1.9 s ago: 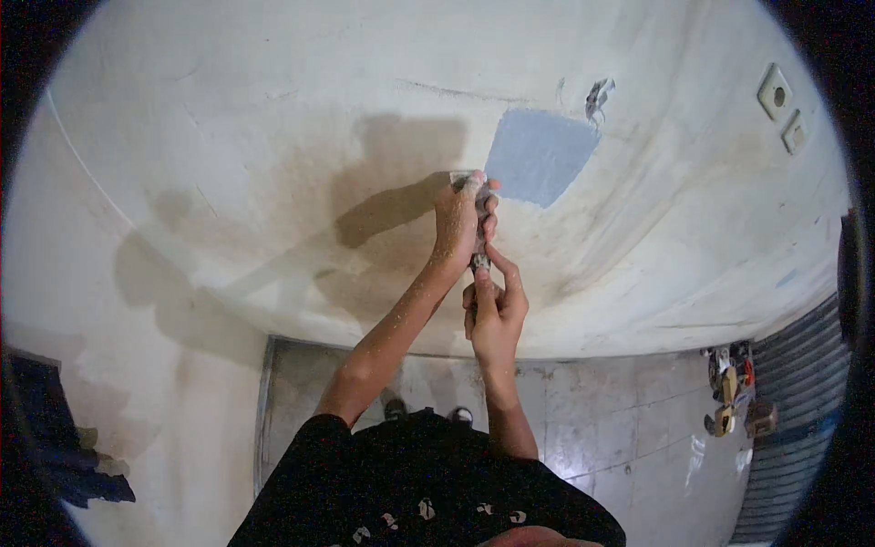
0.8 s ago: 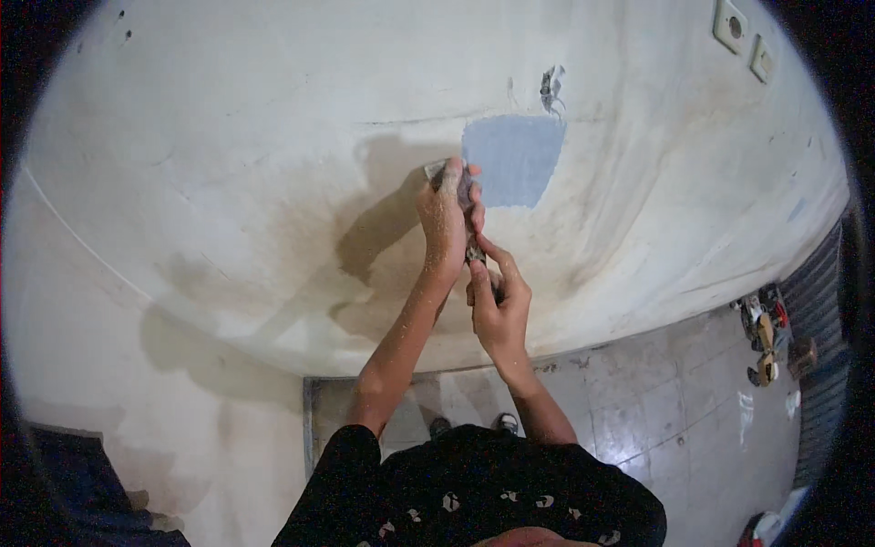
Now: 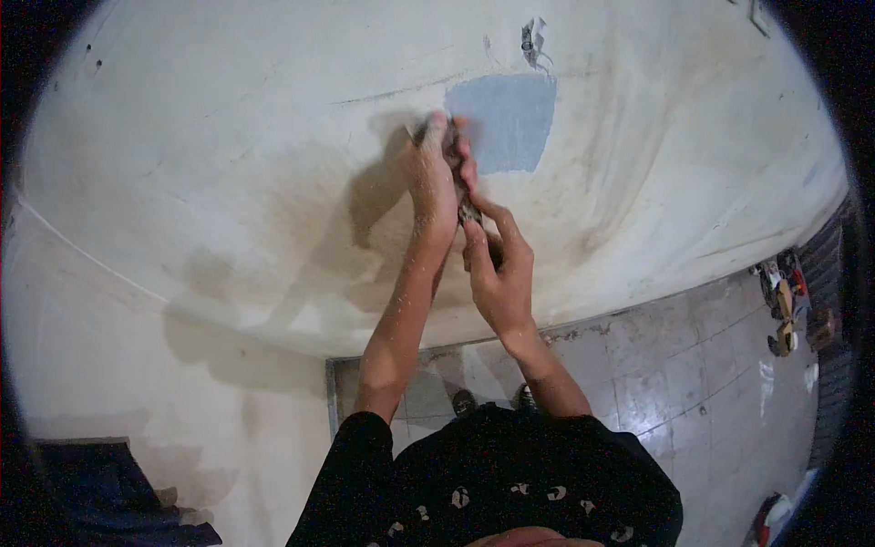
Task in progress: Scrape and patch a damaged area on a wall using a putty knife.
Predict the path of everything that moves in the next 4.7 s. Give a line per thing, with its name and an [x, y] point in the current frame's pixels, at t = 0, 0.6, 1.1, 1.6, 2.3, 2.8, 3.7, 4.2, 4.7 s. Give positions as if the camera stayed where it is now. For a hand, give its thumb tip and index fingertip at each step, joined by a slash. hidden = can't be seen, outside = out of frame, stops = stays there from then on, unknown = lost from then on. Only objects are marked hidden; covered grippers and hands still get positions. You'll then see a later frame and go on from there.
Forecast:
metal putty knife with dark handle: [462, 194] [480, 206] [498, 288] [505, 329] [490, 240] stops
left hand: [436, 107]/[460, 124] [460, 160]/[479, 169] [421, 462]/[414, 458] [440, 348]/[442, 345] [460, 184]/[471, 183] [467, 174]/[483, 181] [480, 176]/[494, 186] [478, 176]/[490, 186] [479, 166]/[492, 176]
right hand: [470, 221]/[471, 195] [498, 235]/[499, 225] [577, 447]/[581, 444] [533, 342]/[537, 333] [503, 263]/[498, 235] [499, 266]/[497, 243] [498, 266]/[500, 245] [495, 267]/[500, 243] [496, 260]/[501, 236]

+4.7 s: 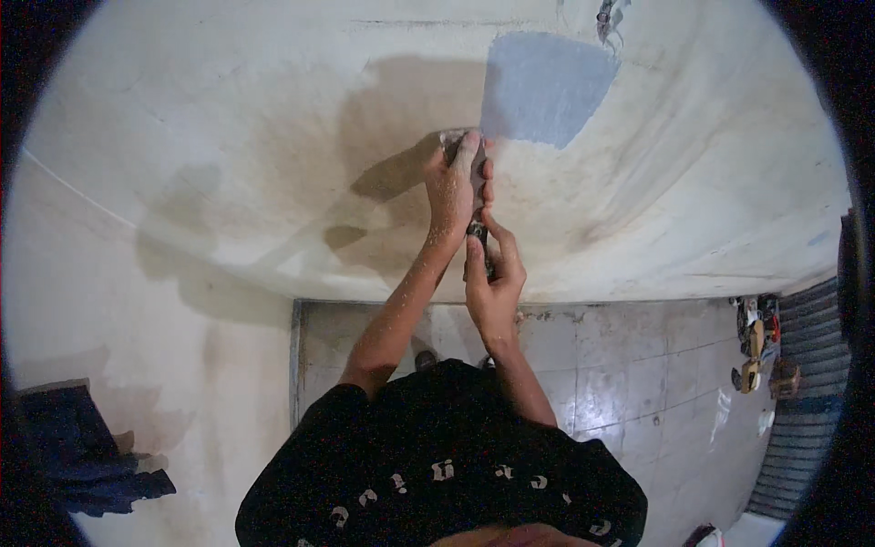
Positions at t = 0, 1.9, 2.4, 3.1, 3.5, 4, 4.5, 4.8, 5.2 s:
metal putty knife with dark handle: [477, 208] hidden [485, 300] [482, 218] [479, 220] [477, 224] [477, 207] [477, 205] [478, 214]
left hand: [475, 121]/[488, 134] [377, 384]/[372, 377] [371, 305]/[376, 302] [469, 151]/[489, 164] [466, 150]/[485, 168] [469, 152]/[484, 171] [471, 138]/[485, 157] stops
right hand: [473, 231]/[484, 205] [523, 390]/[526, 392] [491, 313]/[491, 302] [488, 237]/[476, 225] [484, 238]/[474, 225] [483, 243]/[485, 222] [481, 228]/[480, 210] stops

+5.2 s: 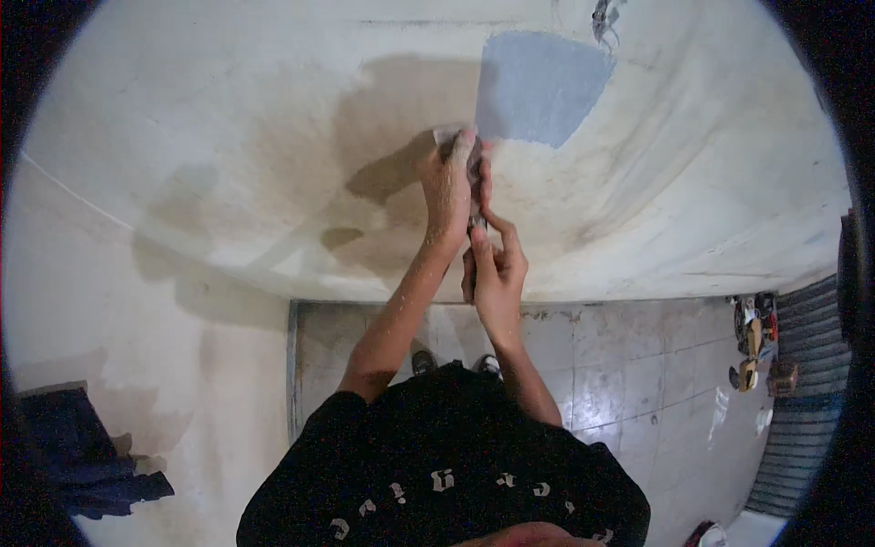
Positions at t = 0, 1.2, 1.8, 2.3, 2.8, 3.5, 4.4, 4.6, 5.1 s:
metal putty knife with dark handle: [476, 208] [482, 171] [478, 185] [479, 195] [473, 236] [538, 214] [570, 185] [563, 180] [495, 220]
left hand: [471, 122]/[486, 143] [477, 83]/[494, 108] [470, 101]/[489, 125] [468, 99]/[486, 120] [471, 168]/[482, 185] [553, 144]/[566, 162] [583, 100]/[589, 126] [575, 97]/[580, 124] [451, 161]/[480, 167]
right hand: [481, 221]/[480, 203] [490, 202]/[491, 177] [482, 214]/[483, 195] [483, 212]/[483, 191] [475, 257]/[480, 237] [546, 241]/[541, 215] [575, 211]/[558, 194] [566, 207]/[549, 191] [501, 253]/[510, 223]

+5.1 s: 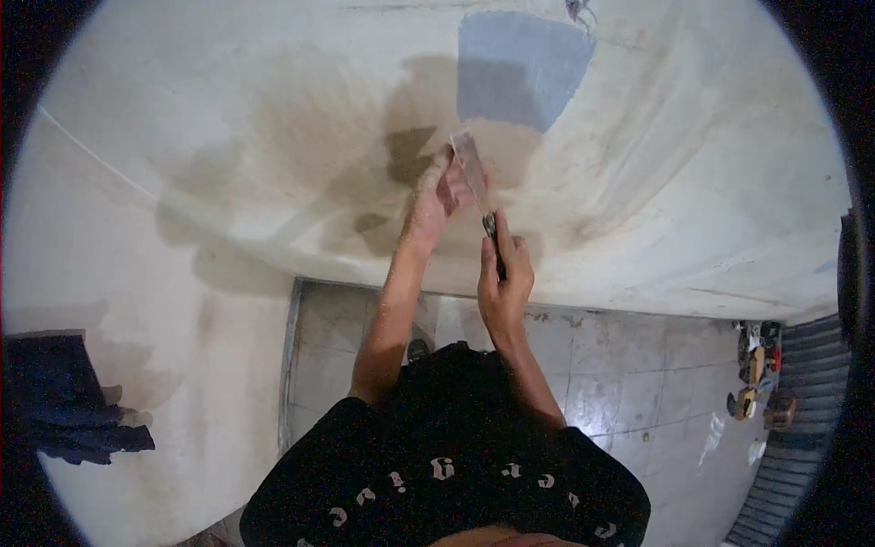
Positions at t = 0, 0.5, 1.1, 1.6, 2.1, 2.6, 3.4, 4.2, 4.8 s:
metal putty knife with dark handle: [484, 204] [467, 195] [460, 194] [456, 195] [449, 198] [450, 195] [456, 200] [457, 199] [457, 207]
left hand: [445, 143]/[475, 153] [463, 125]/[487, 141] [460, 118]/[481, 141] [461, 119]/[482, 142] [458, 126]/[477, 145] [457, 123]/[477, 143] [460, 123]/[478, 143] [458, 119]/[475, 144] [457, 131]/[473, 155]
right hand: [487, 237]/[499, 209] [467, 225]/[476, 201] [453, 222]/[463, 202] [451, 218]/[462, 200] [447, 227]/[460, 207] [447, 225]/[458, 207] [454, 227]/[473, 209] [456, 229]/[471, 211] [457, 234]/[473, 218]

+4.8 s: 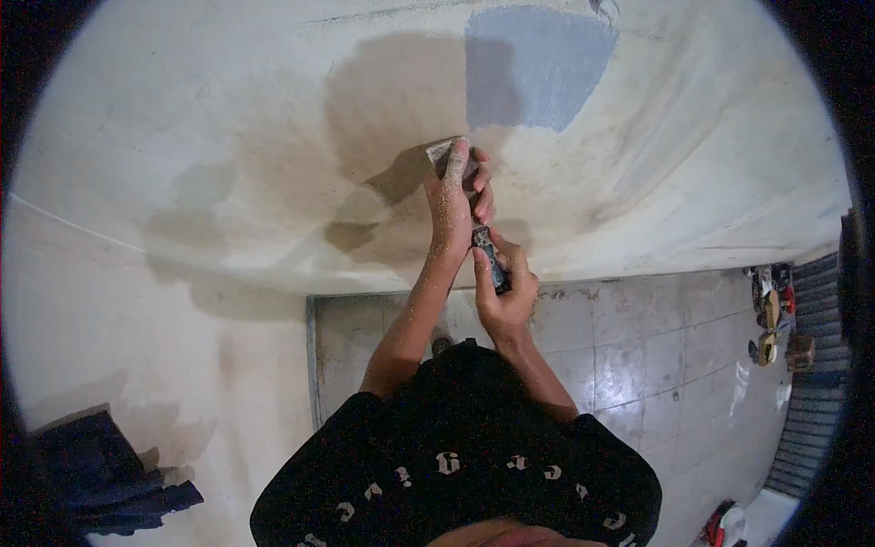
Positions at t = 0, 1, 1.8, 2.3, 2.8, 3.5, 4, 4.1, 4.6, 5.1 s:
metal putty knife with dark handle: [474, 219] [469, 194] [463, 209] [466, 212] [468, 211] [473, 204] [476, 211] [473, 209] [475, 210] [475, 200]
left hand: [462, 138]/[482, 161] [459, 110]/[479, 132] [451, 135]/[469, 152] [451, 137]/[469, 154] [448, 137]/[468, 152] [459, 129]/[482, 149] [462, 129]/[484, 151] [462, 132]/[482, 154] [465, 131]/[486, 154] [468, 110]/[486, 136]
right hand: [480, 247]/[492, 227] [472, 222]/[485, 206] [471, 238]/[483, 220] [473, 241]/[483, 222] [478, 239]/[489, 220] [476, 239]/[487, 216] [477, 239]/[489, 221] [477, 238]/[488, 219] [477, 238]/[489, 220] [478, 223]/[489, 208]

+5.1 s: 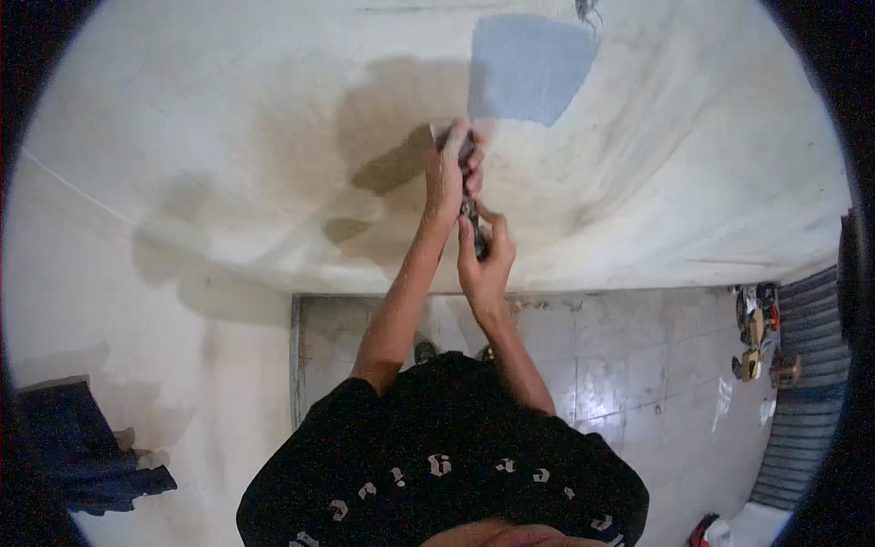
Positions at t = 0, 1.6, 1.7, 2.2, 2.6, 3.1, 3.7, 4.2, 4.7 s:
metal putty knife with dark handle: [465, 193] [460, 204] [463, 207] [461, 200] [460, 239] [541, 418] [503, 275] [491, 218] [479, 200]
left hand: [463, 110]/[478, 135] [457, 133]/[470, 155] [459, 132]/[472, 154] [457, 122]/[471, 145] [449, 196]/[453, 204] [366, 422]/[367, 425] [420, 330]/[421, 327] [424, 224]/[440, 220] [460, 136]/[483, 141]
right hand: [466, 214]/[477, 201] [463, 230]/[473, 216] [466, 229]/[477, 214] [463, 225]/[474, 209] [468, 262]/[477, 250] [527, 429]/[535, 427] [509, 286]/[512, 285] [499, 244]/[499, 215] [488, 223]/[490, 199]

